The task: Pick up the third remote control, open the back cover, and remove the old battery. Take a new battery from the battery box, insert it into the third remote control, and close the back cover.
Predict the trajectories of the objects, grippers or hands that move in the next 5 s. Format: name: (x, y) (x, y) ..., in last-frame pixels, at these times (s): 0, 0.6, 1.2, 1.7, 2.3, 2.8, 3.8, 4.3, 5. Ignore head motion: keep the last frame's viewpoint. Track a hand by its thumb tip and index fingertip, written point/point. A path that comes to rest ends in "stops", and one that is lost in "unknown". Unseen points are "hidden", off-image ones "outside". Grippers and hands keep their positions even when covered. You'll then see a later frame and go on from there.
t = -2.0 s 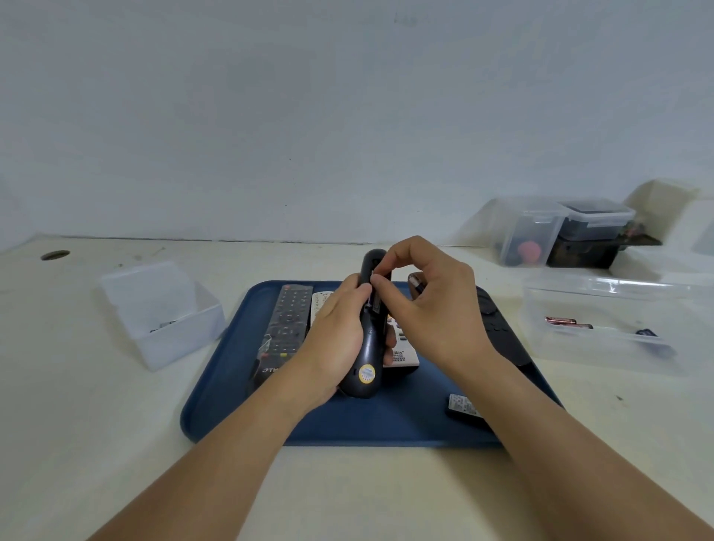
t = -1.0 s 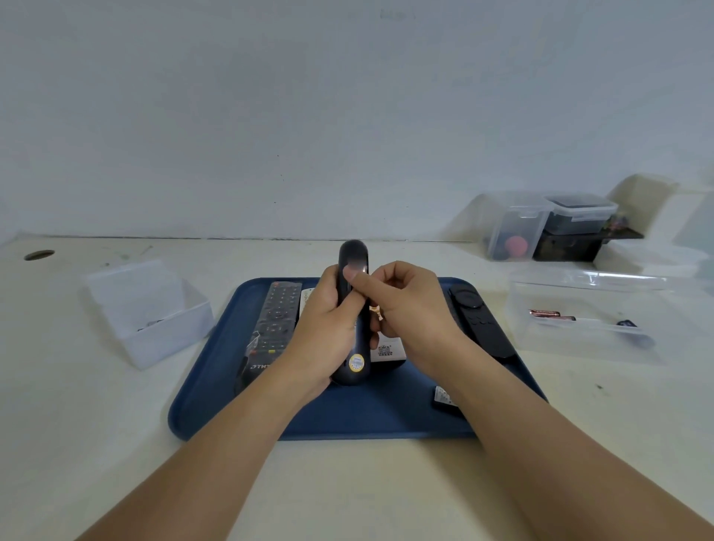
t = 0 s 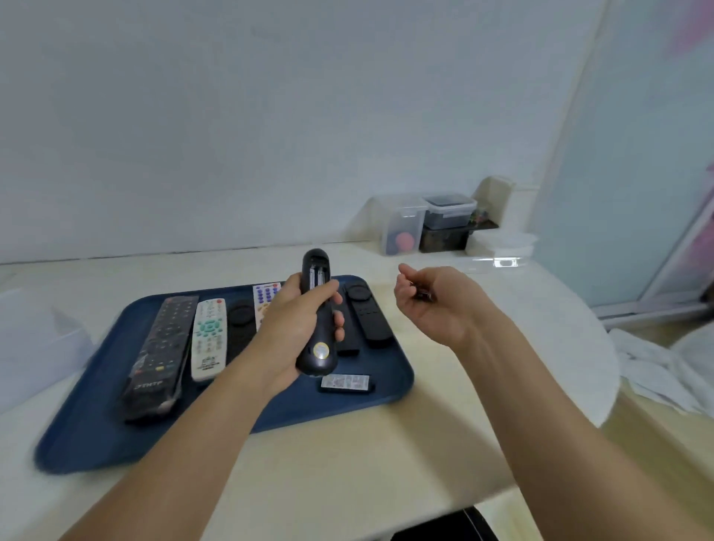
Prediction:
rounded remote with black back and beige face: (318, 312) (313, 329) (45, 293) outside outside outside (49, 311) (220, 304) (226, 321)
first pair of old dark batteries: (423, 294) (465, 287) hidden hidden hidden hidden hidden hidden hidden
pair of new purple batteries: hidden hidden hidden hidden (9, 354) (5, 355) (135, 302) (256, 267) (229, 292)
small translucent battery box with hinged lid: (33, 348) (33, 348) (33, 348) (33, 348) outside outside (7, 346) stops
left hand: (336, 284)/(331, 287) (332, 297)/(331, 299) (92, 267)/(81, 248) outside outside outside (98, 269)/(95, 285) (221, 247)/(252, 279) (218, 288)/(249, 301)
right hand: (404, 280)/(396, 268) (478, 244)/(474, 249) (155, 307)/(138, 306) (45, 353)/(38, 365) (34, 358)/(33, 342) (19, 354)/(30, 350) (151, 311)/(145, 316) (261, 252)/(256, 258) (237, 274)/(236, 281)

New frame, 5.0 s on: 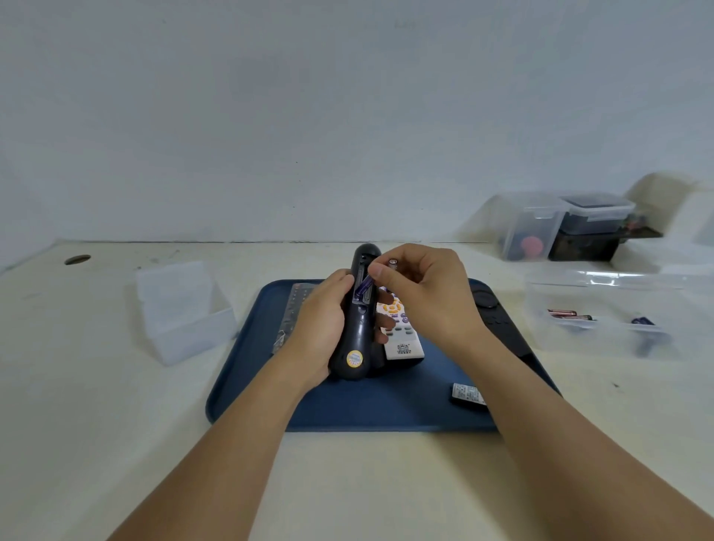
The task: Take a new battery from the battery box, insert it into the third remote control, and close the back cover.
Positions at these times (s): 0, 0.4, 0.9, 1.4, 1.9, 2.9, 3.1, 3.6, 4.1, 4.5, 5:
rounded remote with black back and beige face: (359, 312) (364, 324) (359, 325) (357, 321) (347, 316) (361, 316) (377, 323) (385, 331) (380, 323) (387, 320) (391, 327)
black battery cover with white label: (469, 396) (469, 396) (469, 396) (469, 396) (469, 396) (469, 396) (469, 396) (484, 399) (443, 333) (403, 288) (399, 294)
pair of new purple batteries: (367, 284) (371, 282) (368, 283) (379, 278) (350, 290) (361, 280) (374, 287) (389, 294) (384, 292) (387, 287) hidden
left hand: (355, 279)/(381, 295) (364, 279)/(390, 305) (365, 265)/(380, 295) (358, 270)/(371, 285) (343, 268)/(355, 286) (353, 270)/(380, 294) (388, 297)/(393, 290) (396, 309)/(407, 301) (384, 277)/(409, 303) (423, 305)/(407, 281) (420, 315)/(409, 288)
right hand: (376, 267)/(375, 274) (364, 278)/(359, 272) (355, 286)/(351, 274) (385, 261)/(384, 253) (360, 282)/(360, 287) (360, 294)/(372, 260) (379, 284)/(385, 268) (463, 397)/(466, 375) (421, 326)/(430, 328) (397, 269)/(401, 279) (390, 266)/(402, 303)

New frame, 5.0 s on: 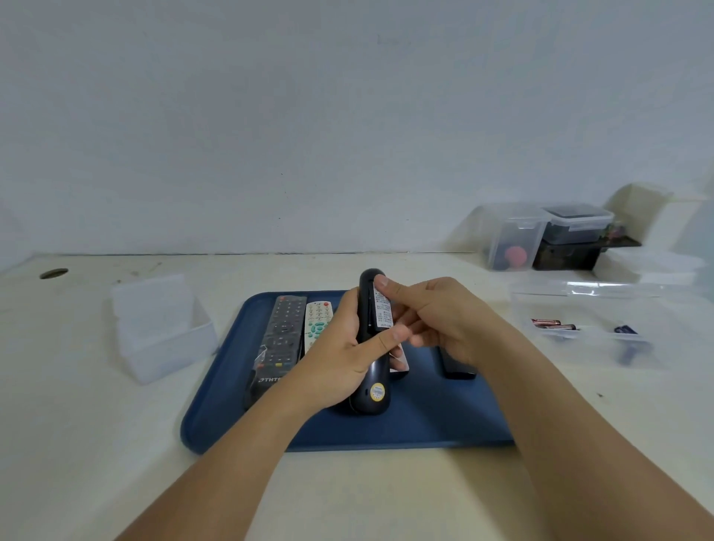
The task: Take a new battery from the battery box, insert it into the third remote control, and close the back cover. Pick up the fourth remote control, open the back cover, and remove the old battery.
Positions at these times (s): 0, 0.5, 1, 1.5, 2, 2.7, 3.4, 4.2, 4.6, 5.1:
rounded remote with black back and beige face: (374, 340) (382, 332) (429, 301) (424, 337) (424, 336) (429, 339) stops
rectangular silver remote with black back: (398, 358) (398, 358) (398, 358) (398, 358) (398, 358) (370, 329) (364, 265) (381, 316) (362, 308) (373, 340)
plain black battery cover: hidden hidden hidden hidden hidden hidden (422, 290) (409, 261) (429, 257) (479, 402)
second pair of old dark batteries: hidden hidden hidden hidden hidden hidden hidden hidden (363, 262) (377, 279)
left hand: (403, 327)/(392, 300) (397, 315)/(390, 276) (407, 364)/(379, 318) (398, 382)/(379, 321) (361, 331)/(352, 303) (349, 336)/(353, 311) (332, 288)/(345, 266) (381, 296)/(391, 311) (361, 287)/(366, 304) (374, 294)/(380, 319)
right hand: (373, 278)/(385, 315) (379, 278)/(381, 273) (412, 301)/(417, 291) (416, 393)/(405, 349) (415, 318)/(438, 306) (353, 349)/(384, 321) (403, 264)/(378, 284) (383, 272)/(394, 260) (411, 251)/(410, 255) (450, 399)/(456, 377)

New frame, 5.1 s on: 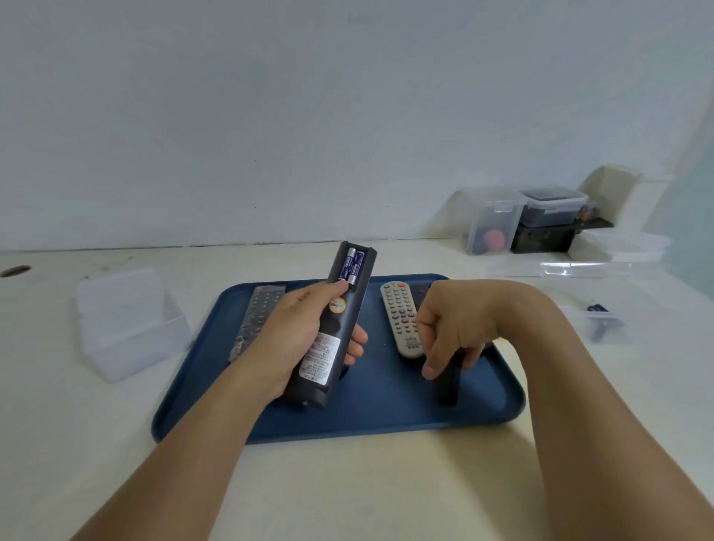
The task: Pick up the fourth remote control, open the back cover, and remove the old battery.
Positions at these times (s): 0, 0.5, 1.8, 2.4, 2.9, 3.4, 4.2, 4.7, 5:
rectangular silver remote with black back: (332, 323) (338, 329) (336, 334) (340, 331) (326, 257) (324, 262) (334, 269) (338, 273) (355, 276)
plain black battery cover: (448, 383) (451, 398) stops
second pair of old dark batteries: (353, 265) (360, 271) (355, 276) (369, 281) (318, 285) (322, 301) (359, 284) (471, 290) (565, 289)
left hand: (349, 281)/(357, 306) (356, 285)/(366, 303) (356, 285)/(353, 317) (344, 279)/(374, 304) (304, 259)/(331, 249) (311, 269)/(331, 244) (322, 273)/(342, 252) (328, 276)/(346, 258) (344, 280)/(363, 260)
right hand: (427, 382)/(432, 360) (425, 363)/(427, 354) (353, 255)/(361, 248) (361, 242)/(362, 276) (303, 297)/(314, 317) (325, 286)/(325, 276) (364, 276)/(359, 269) (473, 259)/(465, 257) (585, 267)/(580, 263)

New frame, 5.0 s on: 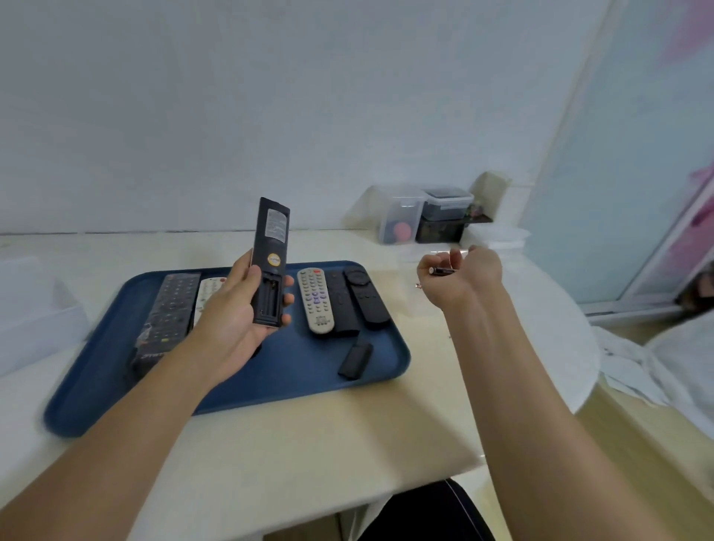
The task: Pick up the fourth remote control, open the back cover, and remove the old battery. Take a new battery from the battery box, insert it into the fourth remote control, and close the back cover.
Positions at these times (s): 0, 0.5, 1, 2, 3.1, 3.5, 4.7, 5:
small translucent battery box with hinged lid: (36, 315) (36, 315) (36, 315) (36, 315) outside outside outside outside
rectangular silver remote with black back: (269, 262) (276, 266) (276, 266) outside outside outside stops
left hand: (257, 265)/(276, 247) (264, 270)/(283, 249) (264, 270)/(284, 250) outside outside outside outside outside

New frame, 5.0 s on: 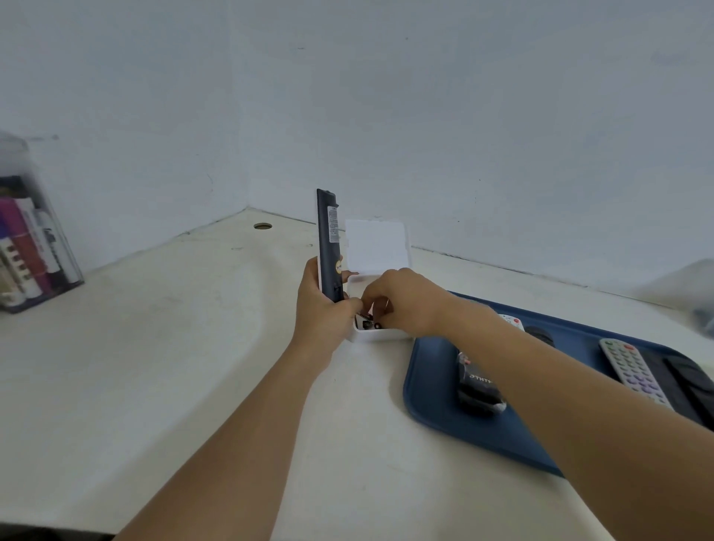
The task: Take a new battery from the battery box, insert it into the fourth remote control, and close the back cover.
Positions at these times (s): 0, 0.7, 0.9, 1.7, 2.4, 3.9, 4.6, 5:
small translucent battery box with hinged lid: (377, 279) (376, 280) (373, 284) (374, 304) stops
rectangular silver remote with black back: (329, 247) (327, 246) (327, 249) (484, 261) (577, 307) (528, 283) (566, 300) (555, 287)
pair of new black batteries: (369, 316) (360, 322) (360, 316) (529, 286) (607, 320) (543, 319) (578, 337) (600, 326)
left hand: (358, 309)/(345, 262) (357, 304)/(343, 261) (357, 303)/(342, 263) (472, 255)/(500, 273) (571, 302)/(595, 311) (544, 289)/(545, 283) (590, 317)/(590, 304) (582, 313)/(582, 292)
right hand: (383, 315)/(365, 318) (360, 335)/(358, 329) (360, 331)/(359, 325) (534, 283)/(522, 272) (595, 321)/(596, 302) (621, 323)/(616, 293) (611, 317)/(614, 327) (602, 324)/(609, 321)

